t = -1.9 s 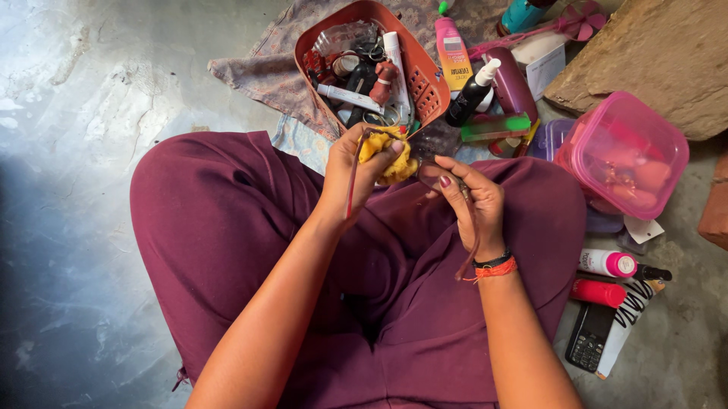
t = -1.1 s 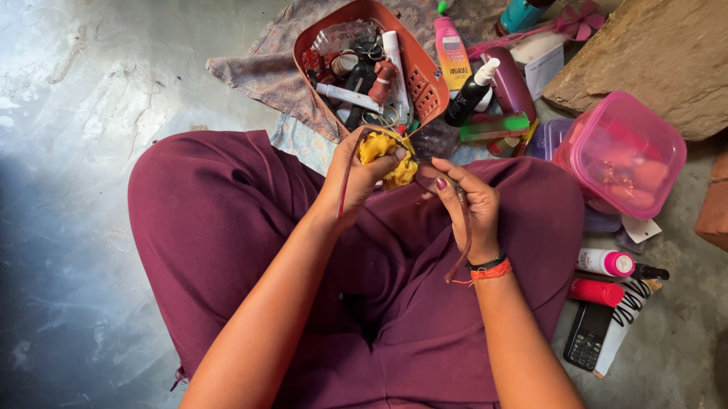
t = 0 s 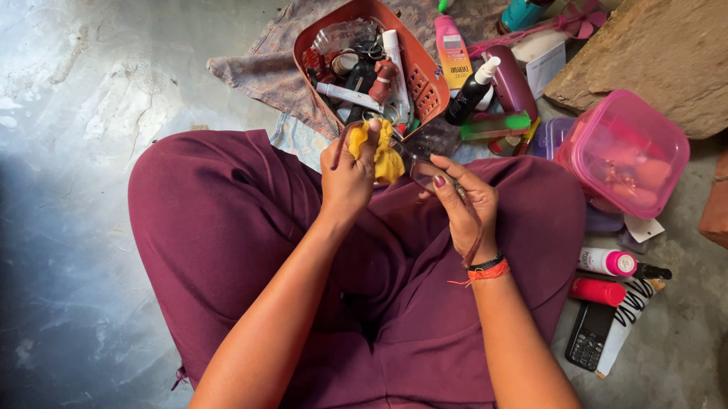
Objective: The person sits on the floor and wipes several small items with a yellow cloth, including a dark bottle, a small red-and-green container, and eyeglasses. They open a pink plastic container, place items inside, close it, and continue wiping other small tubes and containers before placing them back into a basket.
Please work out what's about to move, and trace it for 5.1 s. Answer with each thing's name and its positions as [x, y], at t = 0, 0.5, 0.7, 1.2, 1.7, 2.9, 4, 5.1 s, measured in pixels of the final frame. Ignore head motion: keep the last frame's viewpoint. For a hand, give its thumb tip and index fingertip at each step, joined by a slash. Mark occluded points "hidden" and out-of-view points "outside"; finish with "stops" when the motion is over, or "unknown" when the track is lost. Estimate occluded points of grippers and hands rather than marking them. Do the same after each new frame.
yellow cloth: [380, 151] [355, 136] [359, 126] [381, 136] [384, 146] [390, 151] [387, 162] [404, 165]
maroon-framed eyeglasses: [407, 157] [439, 143] [433, 144] [411, 152] [413, 154] [406, 154] [410, 154] [396, 140]
left hand: [376, 121]/[378, 131] [348, 128]/[353, 121] [363, 132]/[354, 109] [380, 140]/[366, 122] [395, 149]/[391, 130] [387, 146]/[392, 130] [398, 153]/[398, 148] [404, 158]/[407, 155]
right hand: [439, 178]/[433, 157] [468, 163]/[465, 143] [464, 164]/[462, 145] [443, 174]/[435, 154] [442, 173]/[435, 153] [429, 176]/[424, 156] [439, 176]/[434, 159] [413, 183]/[418, 150]

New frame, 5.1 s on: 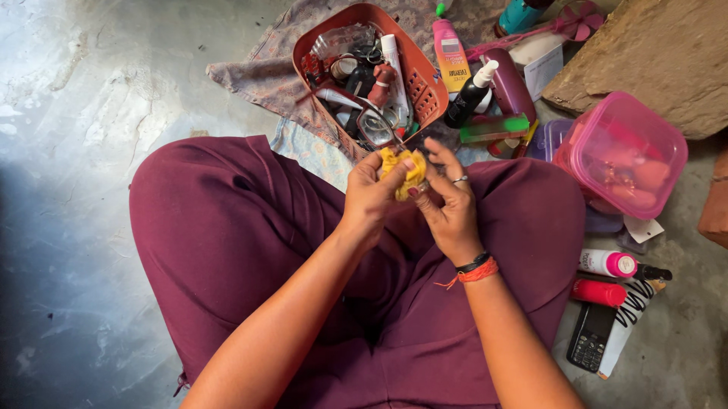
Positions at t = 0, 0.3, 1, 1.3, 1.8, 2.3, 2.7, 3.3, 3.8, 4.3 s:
yellow cloth: [402, 170] [388, 167] [390, 170] [394, 171] [398, 170] [415, 196] [420, 194] [413, 181] [420, 178] [422, 187]
maroon-framed eyeglasses: [394, 145] [381, 151] [380, 149] [390, 149] [401, 149] [427, 165] [431, 159] [436, 159] stops
left hand: [402, 163]/[405, 160] [386, 155]/[399, 154] [387, 154]/[401, 154] [402, 170]/[402, 153] [400, 164]/[400, 152] [424, 205]/[413, 160] [425, 181]/[432, 186] [414, 175]/[411, 191] [409, 159]/[409, 143] [419, 178]/[405, 199]
right hand: [411, 189]/[416, 155] [399, 186]/[402, 159] [401, 188]/[396, 163] [394, 198]/[388, 172] [393, 198]/[387, 174] [435, 167]/[426, 150] [443, 165]/[426, 163] [442, 166]/[429, 163] [446, 162]/[434, 159] [447, 164]/[433, 165]

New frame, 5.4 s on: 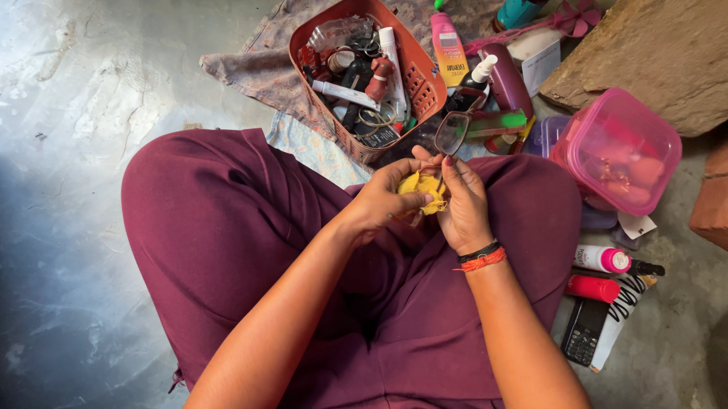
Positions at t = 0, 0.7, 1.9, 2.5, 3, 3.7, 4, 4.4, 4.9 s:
yellow cloth: [423, 192] [415, 185] [391, 161] [365, 152] [392, 152] [394, 143] [377, 131] [380, 120] [386, 150]
maroon-framed eyeglasses: [441, 156] [429, 159] [415, 176] [428, 171] [415, 179] [427, 167] [450, 157] [430, 163] [457, 153]
left hand: [430, 199]/[433, 175] [422, 176]/[425, 167] [411, 161]/[406, 149] [359, 127]/[366, 132] [407, 162]/[403, 159] [389, 151]/[393, 129] [375, 141]/[376, 123] [370, 136]/[369, 95] [375, 156]/[378, 140]
right hand: [450, 161]/[434, 163] [438, 163]/[418, 158] [421, 175]/[407, 188] [436, 165]/[424, 179] [422, 173]/[411, 187] [432, 163]/[421, 182] [453, 155]/[441, 170] [432, 162]/[434, 166] [463, 151]/[456, 157]

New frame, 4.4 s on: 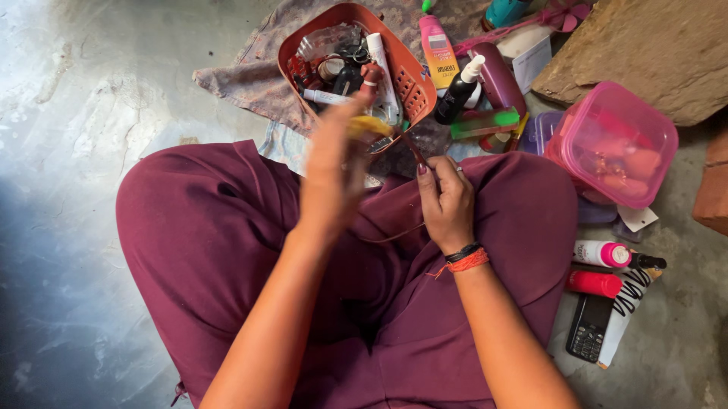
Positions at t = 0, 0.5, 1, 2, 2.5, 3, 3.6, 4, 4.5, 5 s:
yellow cloth: [367, 127] [377, 155] [339, 127] [407, 181] [386, 166] [372, 140] [400, 164] [416, 168] [350, 153] [376, 161]
maroon-framed eyeglasses: [422, 166] [448, 156] [479, 146] [467, 151] [460, 155] [470, 147] [436, 147] [418, 180] [392, 198] [402, 197]
left hand: [359, 143]/[355, 103] [367, 161]/[369, 146] [340, 129]/[339, 114] [402, 192]/[394, 177] [387, 172]/[372, 167] [372, 142]/[379, 126] [394, 149]/[410, 161] [409, 161]/[423, 170] [333, 132]/[351, 132] [369, 142]/[385, 148]
right hand: [423, 165]/[426, 169] [454, 153]/[447, 159] [484, 147]/[473, 154] [472, 148]/[466, 160] [467, 154]/[462, 162] [483, 148]/[473, 159] [422, 173]/[447, 140] [404, 194]/[431, 146] [392, 216]/[384, 207] [401, 208]/[397, 205]

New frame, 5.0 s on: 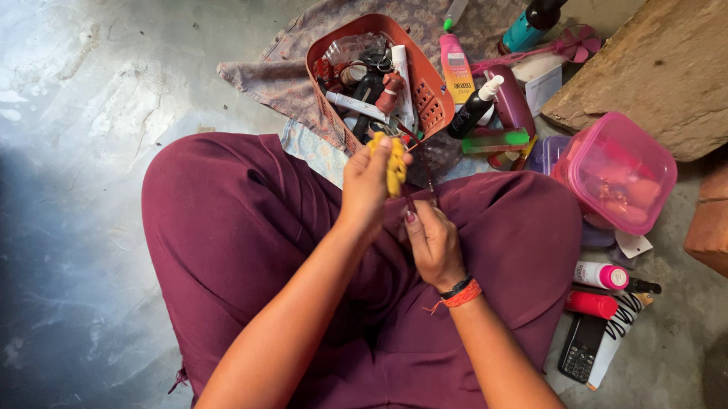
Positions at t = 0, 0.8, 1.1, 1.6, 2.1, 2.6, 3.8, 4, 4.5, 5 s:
yellow cloth: [390, 162] [411, 169] [423, 183] [389, 167] [405, 174] [390, 167] [353, 146] [358, 150] [447, 185] [422, 195]
maroon-framed eyeglasses: [419, 199] [426, 182] [430, 178] [549, 131] [675, 170] [655, 179] [635, 179] stops
white ointment tube: [356, 105] [356, 105] [356, 105] [356, 105] [356, 105] [356, 105] [373, 84] [407, 138] [413, 186] [437, 184]
left hand: [385, 143]/[400, 151] [420, 160]/[424, 152] [439, 184]/[440, 168] [395, 163]/[403, 151] [411, 173]/[418, 163] [394, 162]/[400, 156] [360, 151]/[347, 128] [354, 148]/[354, 126] [438, 195]/[443, 155] [430, 206]/[425, 208]
right hand: [413, 210]/[408, 207] [424, 203]/[416, 211] [438, 203]/[424, 190] [533, 186]/[511, 181] [626, 193]/[629, 185] [613, 187]/[632, 171] [367, 99]/[372, 88] [424, 134]/[419, 119] [441, 188]/[435, 169] [460, 169]/[443, 156]

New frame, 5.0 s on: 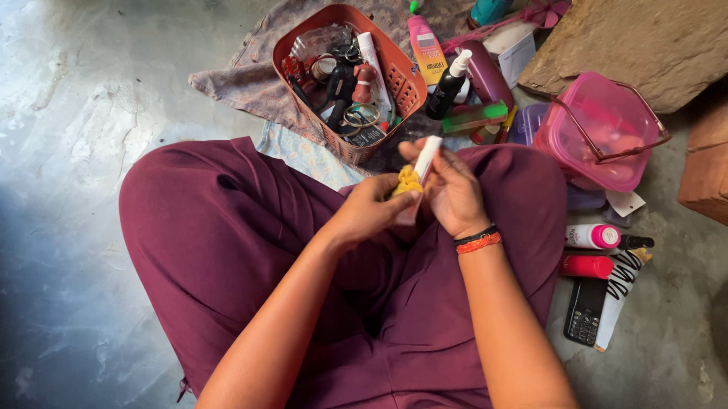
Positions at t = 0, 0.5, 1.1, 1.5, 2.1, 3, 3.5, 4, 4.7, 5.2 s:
yellow cloth: [407, 183] [414, 185] [411, 190] [411, 186] [370, 153] [353, 141] [313, 142] [322, 151] [351, 135] [360, 151]
white ointment tube: [421, 170] [433, 168] [434, 158] [432, 150] [408, 162] [381, 190] [357, 174] [380, 161] [386, 168] [395, 153]
left hand: [416, 193]/[412, 196] [428, 187]/[431, 205] [427, 201]/[421, 212] [421, 196]/[410, 206] [357, 136]/[374, 128] [367, 135]/[371, 125] [324, 131]/[328, 123] [310, 133]/[322, 125] [361, 140]/[337, 133] [399, 169]/[388, 170]
right hand: [442, 153]/[423, 142] [454, 152]/[435, 144] [453, 146]/[433, 134] [443, 148]/[427, 138] [414, 158]/[397, 151] [388, 178]/[375, 192] [368, 185]/[371, 179] [399, 165]/[382, 176] [407, 165]/[389, 171] [414, 158]/[387, 159]

